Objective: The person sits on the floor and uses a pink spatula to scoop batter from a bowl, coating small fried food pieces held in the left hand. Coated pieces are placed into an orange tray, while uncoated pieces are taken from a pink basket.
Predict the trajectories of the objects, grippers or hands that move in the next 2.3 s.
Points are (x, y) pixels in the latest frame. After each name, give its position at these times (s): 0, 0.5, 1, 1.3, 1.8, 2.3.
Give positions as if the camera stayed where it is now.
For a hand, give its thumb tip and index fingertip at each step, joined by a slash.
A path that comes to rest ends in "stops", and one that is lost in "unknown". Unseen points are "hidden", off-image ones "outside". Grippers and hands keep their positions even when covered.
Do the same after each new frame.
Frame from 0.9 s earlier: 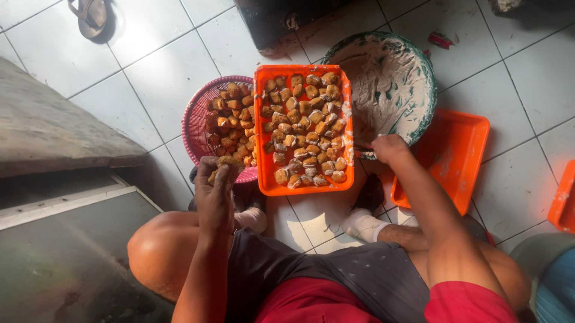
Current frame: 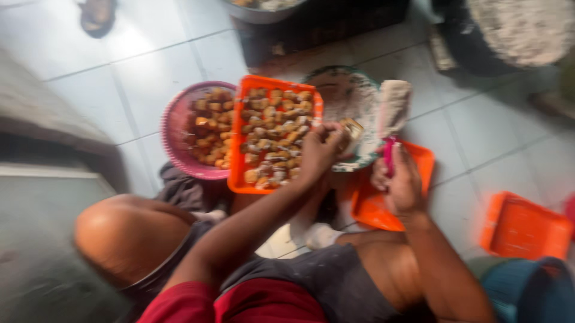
pink spatula: (393, 117) (371, 125) (375, 130) (368, 132) (344, 149) (332, 165)
fried tofu piece: (351, 129) (360, 128) (340, 116) (341, 128) (316, 120) (319, 138)
left hand: (343, 131)/(342, 130) (354, 140)/(357, 118) (330, 129)/(339, 105) (334, 150)/(336, 115) (316, 130)/(319, 115) (321, 152)/(318, 129)
right hand: (399, 149)/(381, 155) (370, 161)/(362, 157) (382, 153)/(385, 147) (378, 155)/(383, 148) (369, 166)/(374, 157) (348, 184)/(335, 179)

